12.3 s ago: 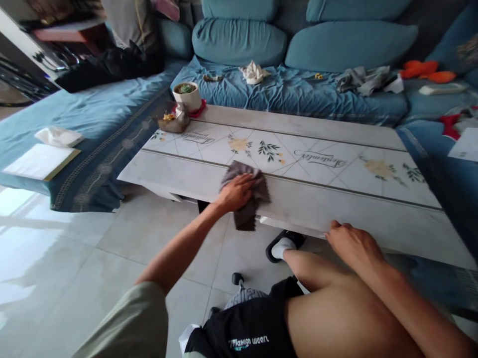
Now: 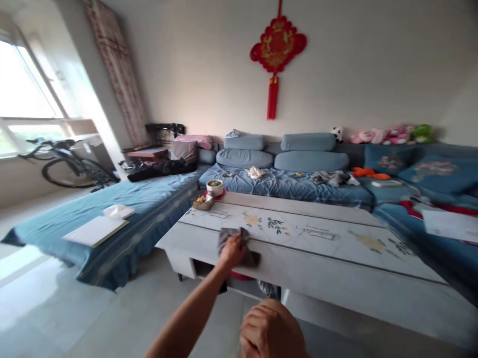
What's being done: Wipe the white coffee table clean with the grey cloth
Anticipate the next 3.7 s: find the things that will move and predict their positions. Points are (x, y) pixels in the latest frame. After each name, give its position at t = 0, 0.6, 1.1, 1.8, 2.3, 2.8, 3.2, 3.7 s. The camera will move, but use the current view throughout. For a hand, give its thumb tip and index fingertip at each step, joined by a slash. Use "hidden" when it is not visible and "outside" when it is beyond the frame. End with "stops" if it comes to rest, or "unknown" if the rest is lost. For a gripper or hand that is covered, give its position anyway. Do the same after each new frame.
grey cloth: (238, 246) (172, 235) (232, 234) (243, 239) (213, 244) (234, 230) (249, 221) (236, 198)
left hand: (240, 248)/(240, 238) (178, 233)/(178, 228) (234, 237)/(239, 229) (245, 240)/(246, 228) (179, 228)/(175, 224) stops
right hand: (239, 339)/(242, 341) (287, 283)/(281, 268) unknown

